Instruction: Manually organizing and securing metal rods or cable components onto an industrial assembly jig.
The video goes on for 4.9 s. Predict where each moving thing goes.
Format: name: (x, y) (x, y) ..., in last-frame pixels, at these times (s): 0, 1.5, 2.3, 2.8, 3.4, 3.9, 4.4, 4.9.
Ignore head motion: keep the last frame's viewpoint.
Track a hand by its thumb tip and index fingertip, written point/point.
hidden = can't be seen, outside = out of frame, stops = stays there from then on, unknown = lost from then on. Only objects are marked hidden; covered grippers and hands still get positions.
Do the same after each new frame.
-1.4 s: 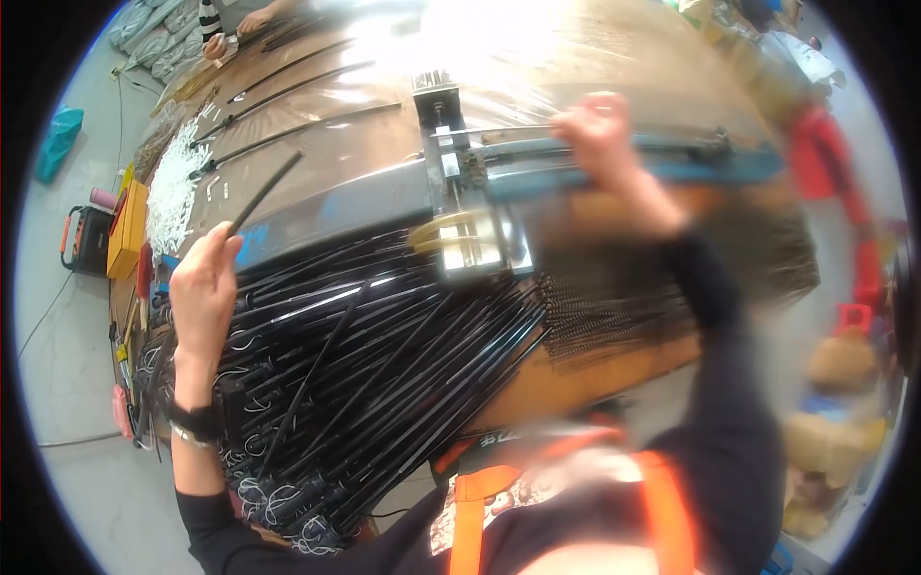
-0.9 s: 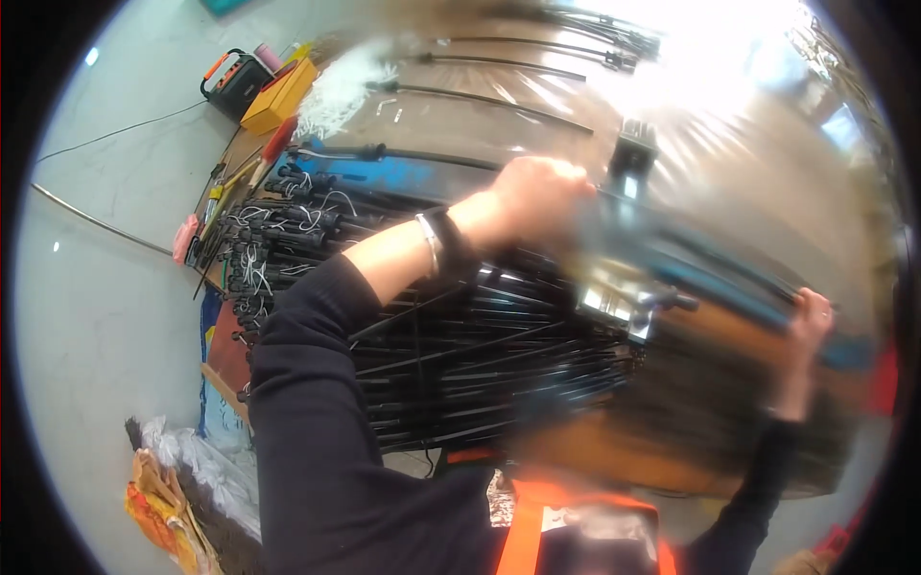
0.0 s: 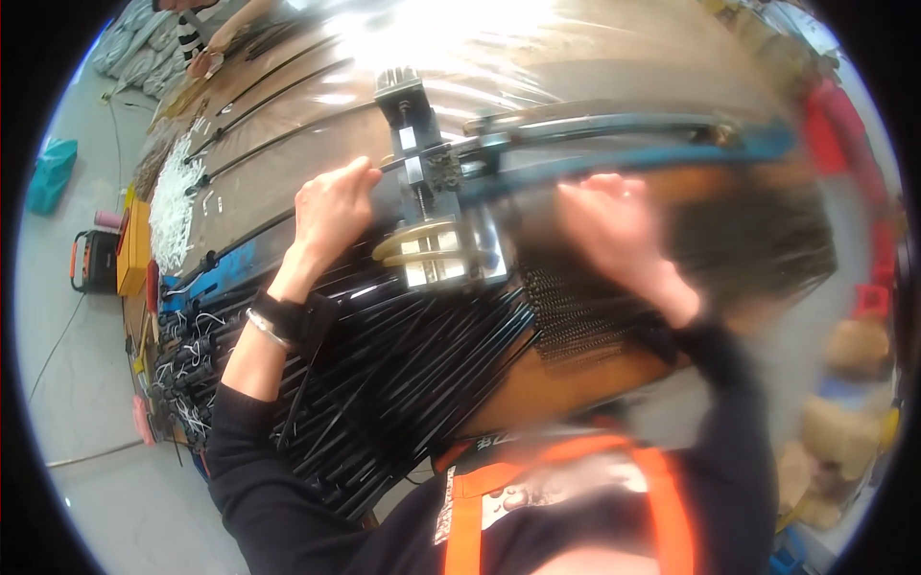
black umbrella shaft with handle: (294, 213) (263, 175) stops
black umbrella shaft with handle: hidden hidden (405, 378) (448, 286) (511, 177) (422, 183) (316, 244) (133, 254)
long metal coil spring: hidden hidden (605, 275) (659, 254) (706, 187) (642, 195) (579, 207) hidden
left hand: (375, 171)/(365, 177) (318, 292)/(303, 293) (483, 330)/(487, 308) (493, 280)/(519, 250) (552, 182)/(581, 162) (473, 194)/(508, 166) (375, 233)/(416, 194) (153, 205)/(145, 176)
right hand: (567, 216)/(566, 189) (539, 248)/(546, 238) (549, 306)/(552, 292) (603, 256)/(621, 217) (675, 187)/(694, 158) (624, 205)/(625, 168) (589, 208)/(593, 180) (559, 161)/(553, 148)

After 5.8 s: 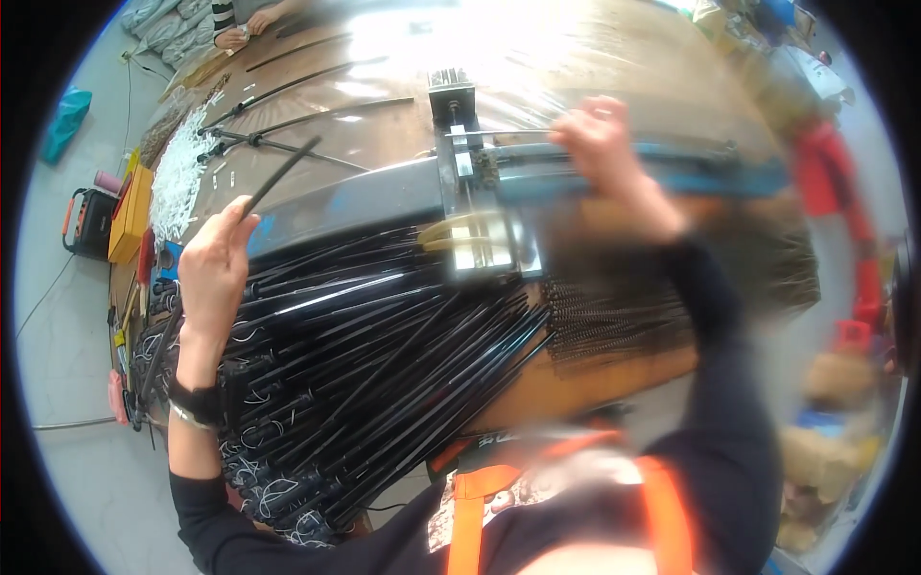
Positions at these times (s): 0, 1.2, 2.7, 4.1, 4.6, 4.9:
black umbrella shaft with handle: (226, 234) (317, 194) hidden (309, 111) stops
black umbrella shaft with handle: hidden hidden (403, 395) (512, 186) (445, 178) (345, 212)
long metal coil spring: hidden hidden hidden (665, 215) (638, 216) (615, 215)
metal sliding jig carriage: (724, 155) (612, 150) hidden (737, 177) stops
left hand: (250, 217)/(247, 196) (415, 163)/(401, 170) (441, 338)/(434, 334) (551, 196)/(576, 175) (536, 186)/(559, 172) (441, 204)/(468, 177)
right hand: (555, 129)/(554, 131) (614, 203)/(611, 181) (543, 270)/(542, 266) (659, 213)/(673, 181) (646, 203)/(658, 183) (630, 226)/(628, 205)

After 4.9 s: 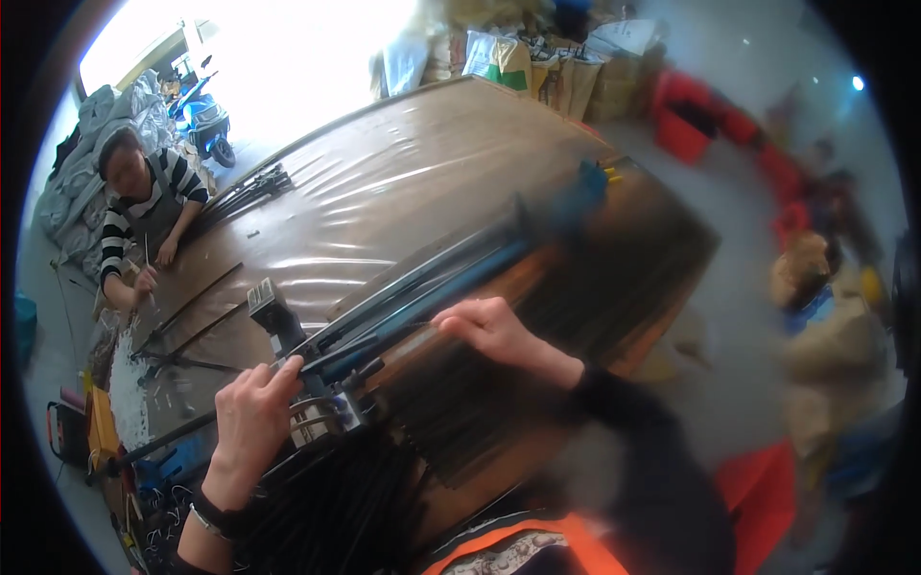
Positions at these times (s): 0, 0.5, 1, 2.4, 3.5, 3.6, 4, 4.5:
black umbrella shaft with handle: (230, 410) (256, 416) (135, 395) (247, 380) (231, 397) (217, 382) hidden hidden
long metal coil spring: (424, 325) (384, 365) hidden hidden hidden hidden hidden hidden
metal sliding jig carriage: (532, 223) (532, 223) (532, 223) (501, 215) (541, 217) stops
left hand: (287, 383)/(294, 359) (279, 406)/(289, 380) (142, 398)/(137, 387) (276, 367)/(268, 373) (268, 361)/(264, 366) (264, 355)/(260, 359) (245, 389)/(234, 381) (404, 517)/(394, 513)
right hand: (441, 326)/(433, 310) (394, 340)/(383, 317) (314, 318)/(309, 313) (492, 218)/(493, 215) (385, 364)/(374, 352) (384, 354)/(379, 344) (481, 475)/(469, 471) (426, 430)/(424, 427)

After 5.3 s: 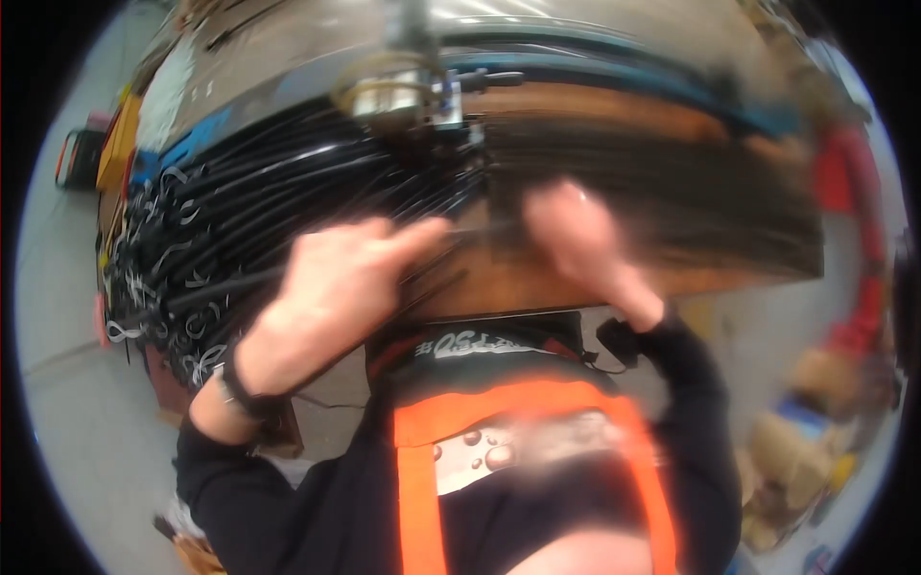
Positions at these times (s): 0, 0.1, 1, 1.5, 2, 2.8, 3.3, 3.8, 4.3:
black umbrella shaft with handle: (328, 263) (325, 226) (703, 47) (702, 61) outside hidden (127, 67) (246, 55) (260, 66)
long metal coil spring: (583, 226) (577, 222) (730, 167) (711, 165) (611, 83) outside outside hidden hidden
metal sliding jig carriage: (724, 83) (724, 83) (724, 83) (724, 83) (724, 83) (724, 83) (724, 83) (711, 81) (705, 73)
left hand: (393, 259)/(439, 227) (377, 244)/(415, 217) (540, 49)/(599, 37) (557, 61)/(599, 54) (436, 30)/(482, 15) (157, 71)/(159, 53) (174, 98)/(174, 81) (340, 43)/(356, 30) (374, 39)/(360, 45)
right hand: (538, 226)/(532, 216) (533, 222)/(530, 211) (702, 134)/(722, 116) (686, 129)/(708, 110) (614, 103)/(622, 76) outside (350, 41)/(351, 36) (688, 56)/(688, 55) (679, 59)/(679, 56)

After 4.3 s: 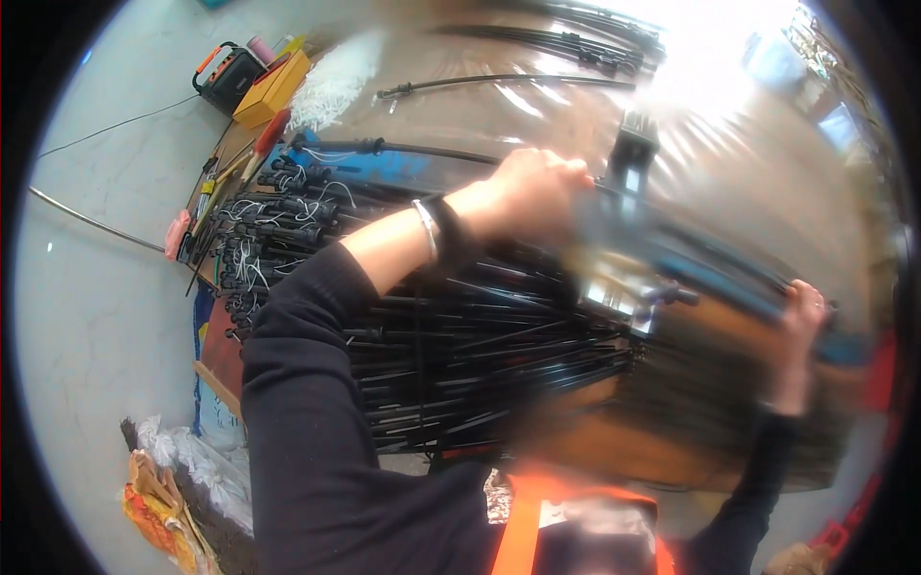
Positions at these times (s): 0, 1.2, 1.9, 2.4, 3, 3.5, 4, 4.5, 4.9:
black umbrella shaft with handle: (494, 162) (457, 165) hidden hidden hidden (514, 76) stops
black umbrella shaft with handle: hidden hidden (483, 400) (486, 417) (553, 355) (628, 354) (612, 354) (658, 288) (677, 293)
long metal coil spring: hidden hidden hidden hidden (689, 393) (723, 423) (702, 424) (733, 401) (755, 400)
metal sliding jig carriage: (806, 299) (819, 324) stops
left hand: (590, 189)/(574, 185) (586, 179)/(573, 179) (550, 385)/(549, 380) (559, 402)/(566, 391) (619, 377)/(630, 372) (653, 376)/(675, 375) (637, 378)/(662, 377) (660, 308)/(693, 305) (685, 312)/(718, 321)
right hand: (792, 289)/(794, 284) (679, 295)/(683, 280) (632, 384)/(632, 378) (648, 380)/(635, 358) (663, 397)/(678, 356) (690, 405)/(725, 369) (678, 409)/(707, 372) (716, 387)/(761, 363) (754, 375)/(778, 358)

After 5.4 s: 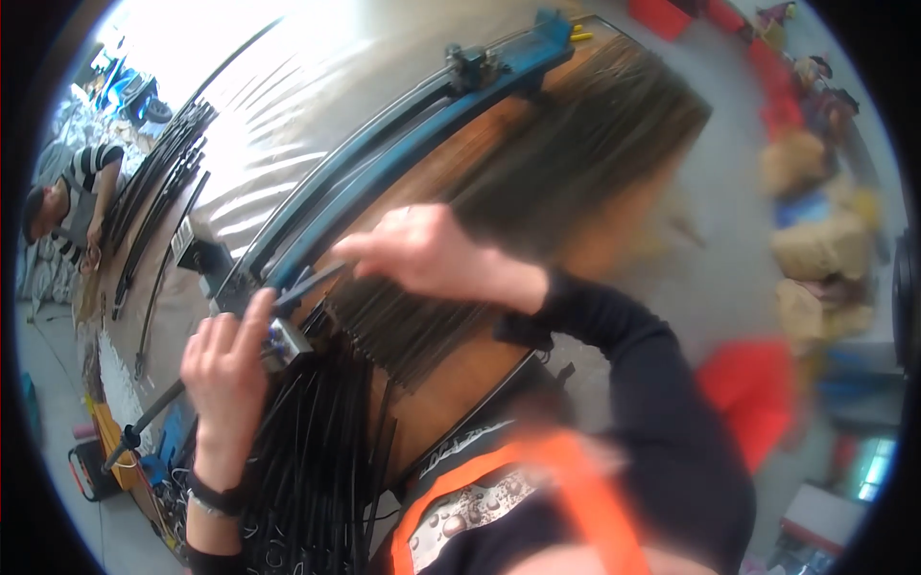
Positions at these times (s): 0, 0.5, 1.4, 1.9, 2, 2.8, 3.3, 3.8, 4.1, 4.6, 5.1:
black umbrella shaft with handle: (212, 359) (209, 404) (144, 472) (147, 459) (154, 445) (177, 377) (180, 366) (187, 367) (186, 353) (162, 353) (162, 353)
long metal coil spring: (396, 241) (318, 303) (112, 324) hidden hidden hidden hidden hidden hidden hidden hidden
metal sliding jig carriage: (471, 68) (471, 68) (471, 68) (471, 68) (440, 74) (449, 84) (261, 256) (261, 256) (261, 256) hidden hidden
left hand: (243, 328)/(253, 290) (238, 374)/(242, 339) (146, 461)/(134, 446) (152, 443)/(141, 426) (165, 416)/(159, 399) (221, 310)/(217, 316) (217, 309)/(215, 315) (213, 317)/(212, 323) (217, 307)/(213, 315) (222, 379)/(224, 374) (308, 405)/(299, 402)
right hand: (353, 281)/(342, 246) (311, 336)/(283, 309) (205, 305)/(197, 297) (294, 184)/(289, 192) (374, 113)/(369, 120) (437, 90)/(429, 85) (368, 249)/(350, 228) (331, 284)/(319, 262) (327, 266)/(323, 262) (388, 257)/(381, 257) (412, 251)/(408, 249)

